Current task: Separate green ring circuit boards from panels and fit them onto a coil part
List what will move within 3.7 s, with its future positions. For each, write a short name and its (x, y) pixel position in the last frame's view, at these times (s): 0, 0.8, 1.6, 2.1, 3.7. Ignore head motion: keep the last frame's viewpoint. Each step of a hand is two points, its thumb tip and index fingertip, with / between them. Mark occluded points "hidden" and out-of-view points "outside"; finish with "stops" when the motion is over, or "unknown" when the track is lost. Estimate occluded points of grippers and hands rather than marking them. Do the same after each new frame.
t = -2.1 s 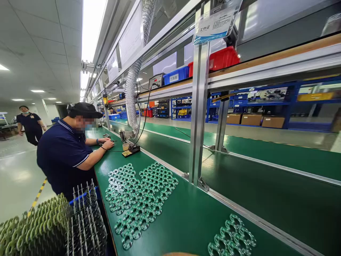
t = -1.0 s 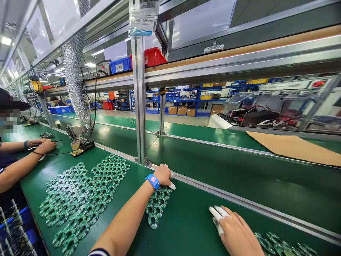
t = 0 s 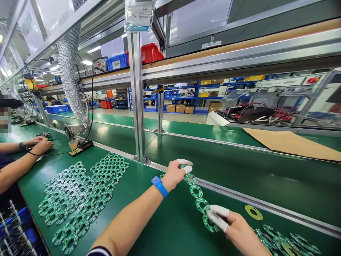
strip of green ring boards: (198, 196) (215, 206) (222, 204) (217, 208) hidden
left hand: (191, 168)/(193, 163) (206, 201)/(204, 201) (212, 197)/(213, 196) (209, 203)/(209, 204) unknown
right hand: (207, 211)/(205, 216) (233, 213)/(224, 211) (239, 209)/(227, 204) (232, 213)/(225, 216) (218, 215)/(215, 211)

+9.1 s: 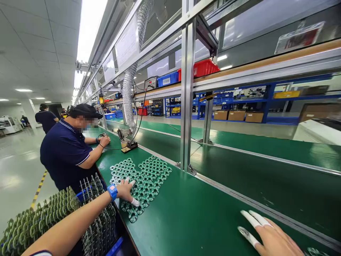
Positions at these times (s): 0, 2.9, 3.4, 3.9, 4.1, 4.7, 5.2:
long panel of green ring boards: (145, 185) (180, 183) stops
short panel of green ring boards: (123, 171) hidden hidden (150, 165) (151, 165) (154, 165) (154, 165)

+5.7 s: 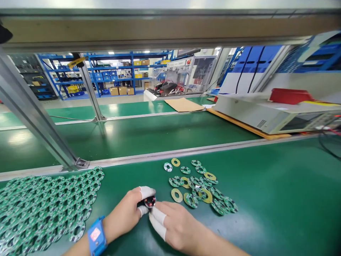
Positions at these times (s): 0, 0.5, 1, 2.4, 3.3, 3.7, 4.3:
single green ring circuit board: (168, 167) (168, 167) (143, 185) (148, 195) (145, 196) (145, 198) (152, 195)
left hand: (148, 207)/(158, 196) (139, 206)/(153, 188) (141, 181)/(139, 191) (147, 203)/(144, 199) (156, 204)/(154, 200) (154, 207)/(154, 193) (146, 206)/(151, 210)
right hand: (154, 220)/(157, 226) (168, 167)/(164, 161) (144, 190)/(140, 179) (150, 204)/(147, 195) (157, 191)/(154, 196) (157, 190)/(154, 194) (160, 202)/(150, 194)

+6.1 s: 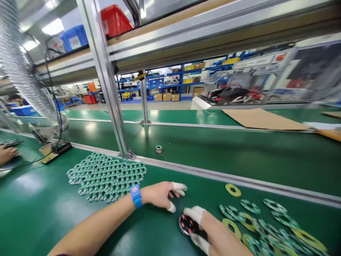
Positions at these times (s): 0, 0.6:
left hand: (175, 209)/(187, 185) (189, 237)/(194, 216)

